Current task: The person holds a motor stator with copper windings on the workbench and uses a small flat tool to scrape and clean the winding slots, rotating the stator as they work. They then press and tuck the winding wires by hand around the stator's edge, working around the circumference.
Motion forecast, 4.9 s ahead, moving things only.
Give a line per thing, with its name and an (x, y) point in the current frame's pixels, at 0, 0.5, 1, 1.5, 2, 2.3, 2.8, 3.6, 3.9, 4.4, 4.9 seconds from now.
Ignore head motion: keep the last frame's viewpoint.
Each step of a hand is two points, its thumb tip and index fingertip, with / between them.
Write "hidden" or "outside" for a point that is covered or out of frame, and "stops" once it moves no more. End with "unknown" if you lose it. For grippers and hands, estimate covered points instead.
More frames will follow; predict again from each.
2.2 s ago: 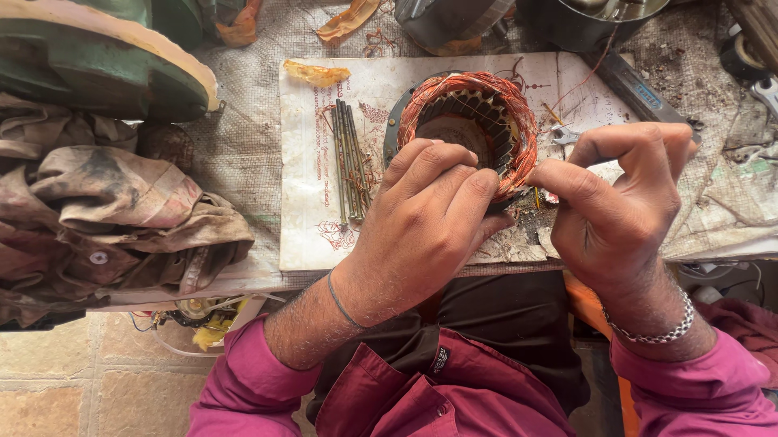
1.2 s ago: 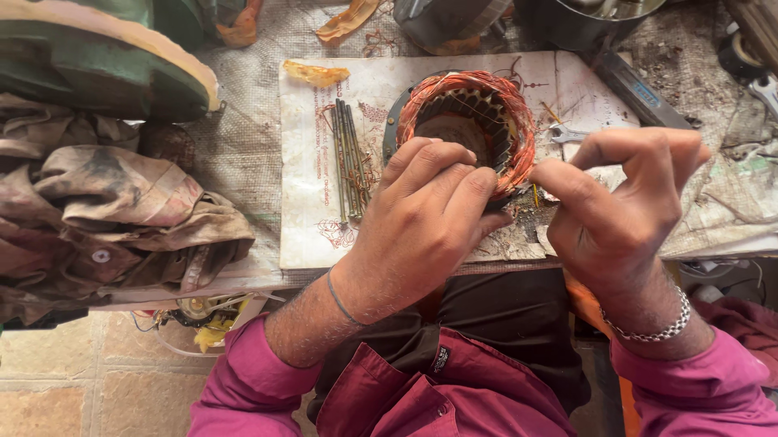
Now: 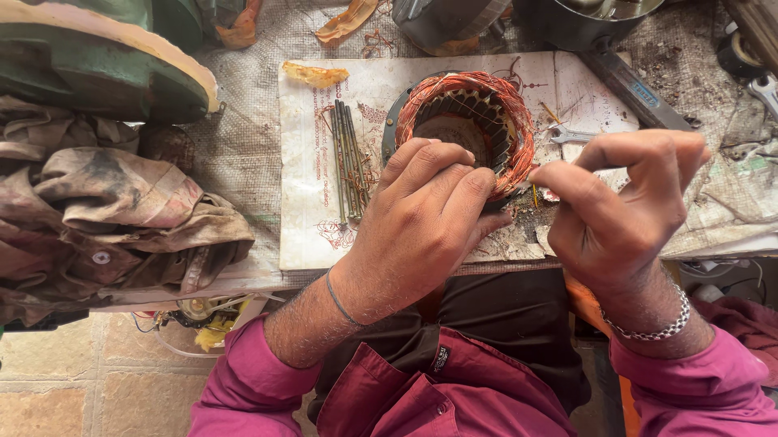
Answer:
left hand: (500, 227)/(489, 181) (499, 227)/(490, 181) (501, 226)/(489, 182) (501, 226)/(487, 183) (500, 227)/(489, 184) (500, 225)/(487, 182) (504, 227)/(489, 186) (500, 226)/(490, 182) (503, 225)/(489, 184) (503, 222)/(500, 179) (499, 221)/(501, 195)
right hand: (569, 178)/(536, 171) (564, 192)/(524, 177) (564, 195)/(528, 177) (569, 188)/(529, 175) (571, 179)/(534, 171) (569, 178)/(533, 172) (570, 177)/(535, 173) (567, 179)/(530, 175) (559, 177)/(528, 172) (564, 179)/(527, 176) (567, 177)/(534, 172)

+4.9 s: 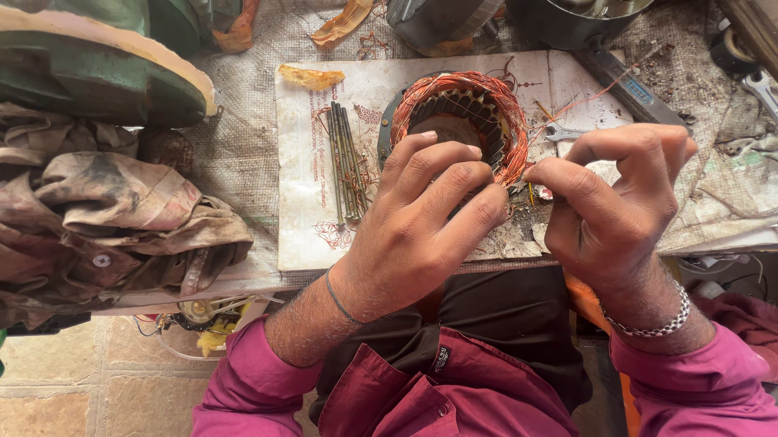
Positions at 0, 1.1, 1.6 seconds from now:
left hand: (496, 219)/(497, 194) (489, 206)/(485, 182) (490, 207)/(484, 183)

